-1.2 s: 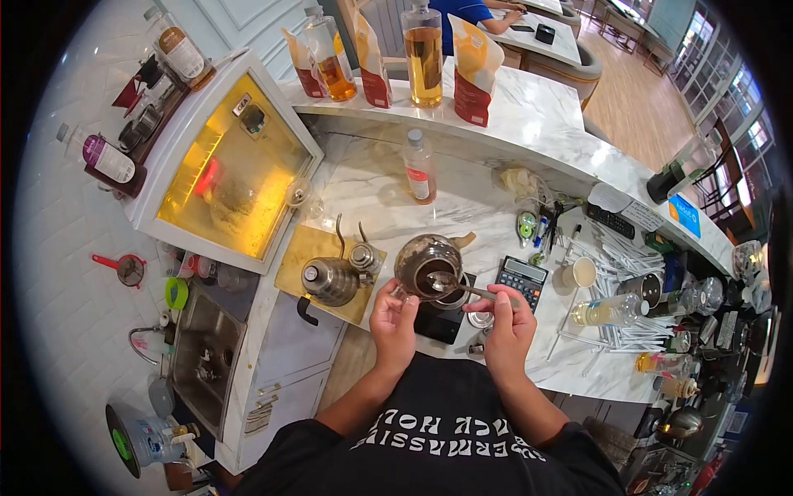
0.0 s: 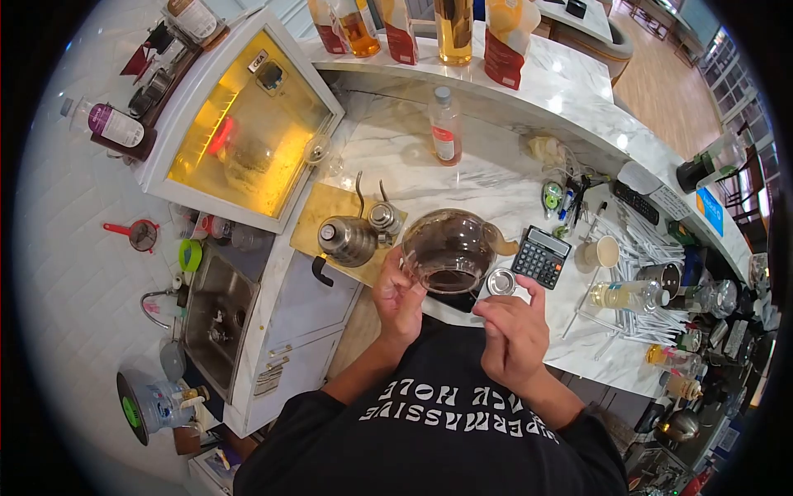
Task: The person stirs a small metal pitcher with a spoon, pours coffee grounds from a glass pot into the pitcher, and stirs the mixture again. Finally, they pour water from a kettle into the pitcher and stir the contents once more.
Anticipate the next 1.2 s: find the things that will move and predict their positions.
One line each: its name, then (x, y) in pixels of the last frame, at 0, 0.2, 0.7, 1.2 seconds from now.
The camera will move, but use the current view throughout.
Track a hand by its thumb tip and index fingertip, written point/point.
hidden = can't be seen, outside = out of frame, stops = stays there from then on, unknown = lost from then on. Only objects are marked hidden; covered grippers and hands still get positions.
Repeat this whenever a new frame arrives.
right hand: (486, 313)/(483, 305) (473, 316)/(469, 305) (471, 315)/(468, 302) (498, 282)/(484, 273)

